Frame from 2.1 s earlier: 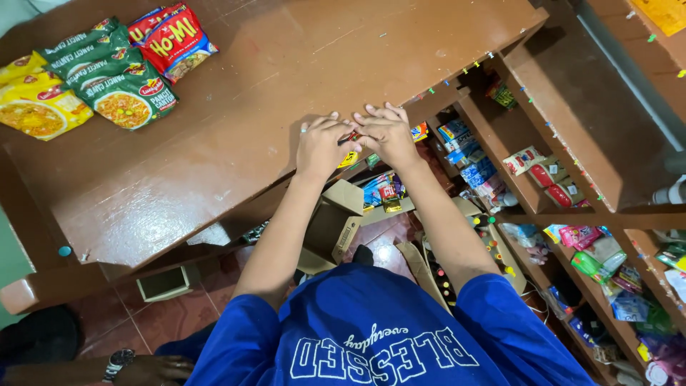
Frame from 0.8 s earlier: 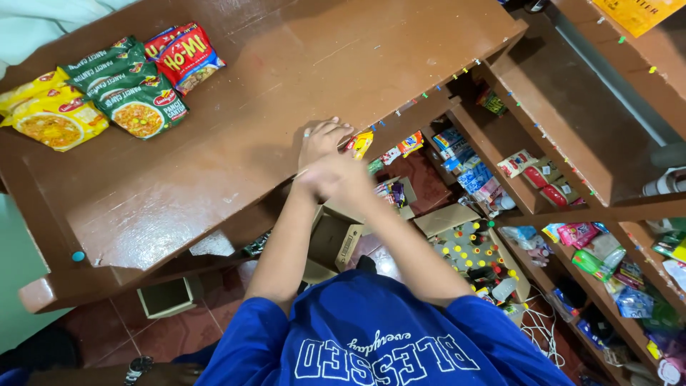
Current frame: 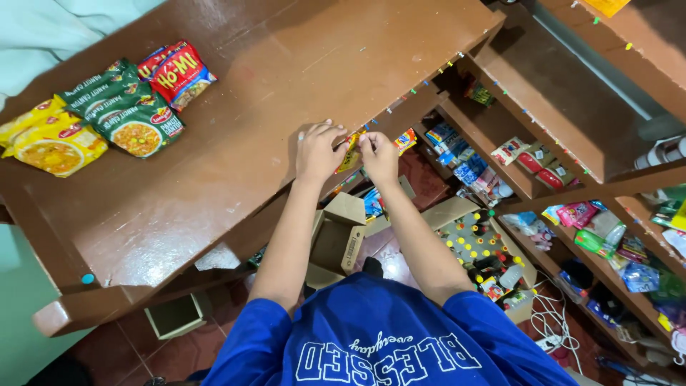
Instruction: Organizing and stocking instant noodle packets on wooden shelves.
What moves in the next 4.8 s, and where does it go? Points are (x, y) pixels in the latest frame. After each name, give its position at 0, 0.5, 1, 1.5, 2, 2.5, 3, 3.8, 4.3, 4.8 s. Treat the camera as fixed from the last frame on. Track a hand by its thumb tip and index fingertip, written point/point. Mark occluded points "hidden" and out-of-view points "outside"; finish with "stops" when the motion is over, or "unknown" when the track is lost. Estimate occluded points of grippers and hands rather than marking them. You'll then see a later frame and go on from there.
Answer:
yellow Star sachet strip: (349, 157) (349, 156) (349, 159) (370, 160) stops
left hand: (346, 146)/(344, 133) (346, 147)/(344, 134) (347, 149)/(346, 136) (375, 162)/(374, 149) (460, 255)/(463, 244) (518, 343)/(527, 341) outside outside outside outside
right hand: (362, 137)/(361, 141) (363, 134)/(362, 137) (362, 135)/(366, 138) (391, 168)/(393, 175) (458, 264)/(459, 262) (543, 358)/(544, 353) outside outside outside outside

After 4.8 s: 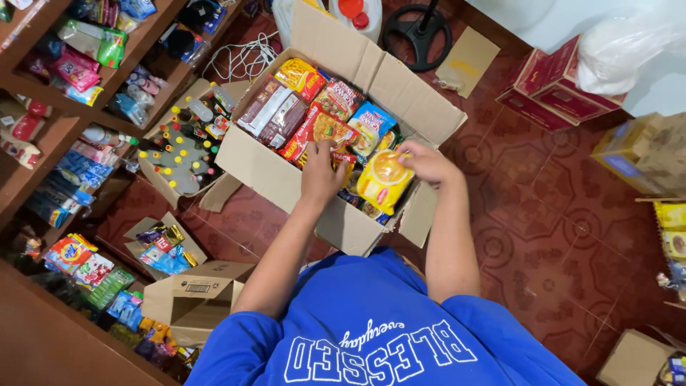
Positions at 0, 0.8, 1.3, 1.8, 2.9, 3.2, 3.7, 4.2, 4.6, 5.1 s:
yellow instant noodle packet: (384, 180) (324, 116) (309, 124) (307, 121) (311, 126) (316, 131) (276, 141) (201, 185) (174, 284) (70, 384)
yellow instant noodle packet: hidden hidden hidden hidden (372, 149) (384, 137) (314, 146) (252, 148) (185, 274) (86, 359)
red Extra Big noodle packet: (319, 138) (339, 158) (337, 157) (330, 154) (330, 154) (330, 154) (330, 154) (330, 154) (330, 154) hidden
left hand: (345, 161)/(333, 143) (318, 138)/(306, 118) (298, 141)/(296, 125) (296, 140)/(295, 125) (304, 145)/(296, 132) (314, 158)/(307, 137) (288, 170)/(286, 139) (181, 197)/(193, 180) (129, 276)/(153, 271) outside/(77, 382)
right hand: (401, 164)/(398, 160) (355, 156)/(359, 154) (348, 165)/(365, 146) (350, 167)/(354, 167) (395, 135)/(388, 138) (414, 125)/(394, 115) (325, 126)/(325, 111) (263, 124)/(261, 114) (159, 259)/(154, 253) (65, 332)/(67, 337)

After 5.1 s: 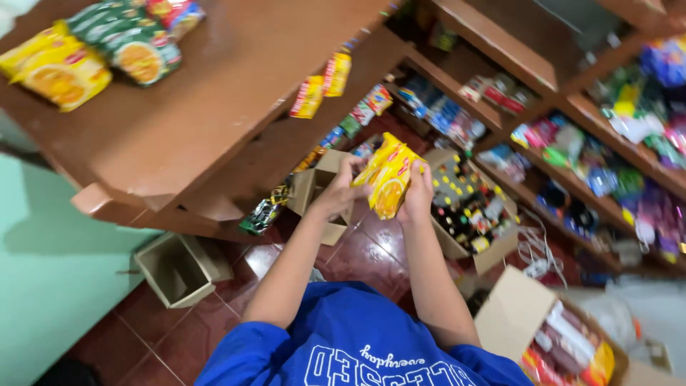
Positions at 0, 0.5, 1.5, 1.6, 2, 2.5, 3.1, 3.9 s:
yellow instant noodle packet: (376, 166) (293, 93) (75, 64) (71, 53) (64, 48) (63, 52) (68, 53) (46, 38)
yellow instant noodle packet: (394, 180) (305, 112) (95, 84) (93, 75) (86, 66) (84, 74) (89, 72) (69, 62)
left hand: (371, 189)/(364, 161) (300, 115)/(280, 105) (92, 84)/(55, 95) (99, 85)/(62, 86) (101, 86)/(45, 70) (87, 80)/(34, 84) (95, 78)/(39, 77) (168, 72)/(131, 46)
right hand: (412, 162)/(406, 162) (335, 95)/(341, 94) (121, 94)/(113, 62) (112, 87)/(112, 56) (123, 85)/(117, 66) (138, 74)/(134, 47) (154, 79)/(135, 36) (191, 74)/(197, 49)

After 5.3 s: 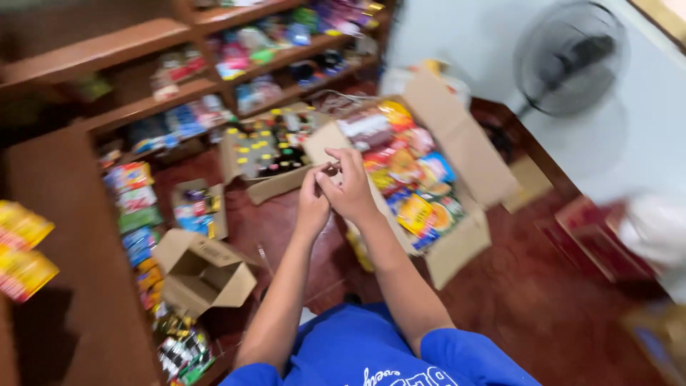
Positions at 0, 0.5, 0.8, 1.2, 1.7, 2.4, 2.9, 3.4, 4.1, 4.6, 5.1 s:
green pancit canton packets: (444, 211) (444, 211) (444, 211) (444, 211) (451, 181) (483, 141) (493, 138) (458, 146) (416, 139) (374, 148) (324, 126)
yellow Star twin-pack sachet: (416, 214) (416, 214) (407, 190) hidden hidden (407, 196) stops
large cardboard box of noodles: (407, 172) (407, 172) (388, 138) (392, 148) (409, 149) (395, 147) stops
left hand: (333, 181)/(330, 165) (408, 195)/(403, 179) (419, 186)/(413, 175) (430, 181)/(426, 172) (441, 173)/(436, 171) (475, 141)/(481, 142) (482, 154)/(484, 144) (427, 136)/(426, 144) (400, 147)/(387, 141) (373, 135)/(337, 123) (317, 138)/(315, 134)
right hand: (323, 174)/(331, 150) (430, 174)/(438, 167) (454, 183)/(459, 179) (436, 183)/(442, 177) (457, 182)/(467, 166) (486, 133)/(475, 133) (514, 125)/(476, 129) (468, 147)/(456, 132) (427, 142)/(417, 131) (383, 149)/(370, 123) (343, 134)/(348, 104)

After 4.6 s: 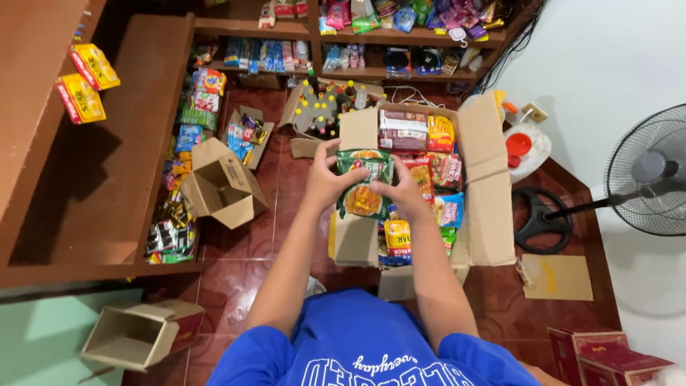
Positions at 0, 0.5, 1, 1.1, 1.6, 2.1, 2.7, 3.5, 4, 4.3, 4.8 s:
green pancit canton packets: (363, 184) (336, 142) (268, 143) (252, 145) (172, 148) (116, 124) (38, 122) outside outside stops
left hand: (365, 172)/(341, 141) (319, 145)/(324, 140) (246, 133)/(243, 125) (225, 135)/(221, 127) (121, 141)/(113, 135) (60, 106)/(46, 105) outside outside outside outside outside
right hand: (371, 190)/(380, 157) (340, 154)/(365, 128) (274, 136)/(275, 128) (254, 128)/(257, 130) (163, 116)/(164, 120) (88, 82)/(92, 83) outside outside outside outside outside

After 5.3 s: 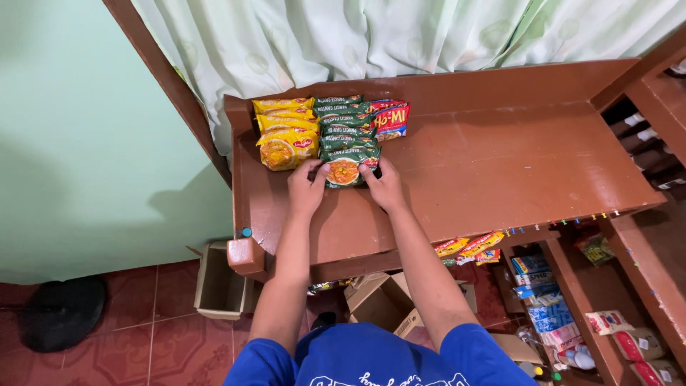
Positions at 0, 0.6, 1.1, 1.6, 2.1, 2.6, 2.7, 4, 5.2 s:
green pancit canton packets: (349, 166) (352, 166) (353, 166) (355, 187) (355, 187) (355, 187) (355, 187) hidden hidden
left hand: (327, 166)/(324, 164) (329, 164)/(325, 160) (322, 165)/(309, 156) (386, 194)/(381, 185) (485, 303)/(481, 285) outside outside outside outside
right hand: (361, 166)/(366, 158) (358, 166)/(370, 162) (376, 161)/(386, 149) (419, 189)/(429, 176) (505, 293)/(509, 279) outside outside outside outside

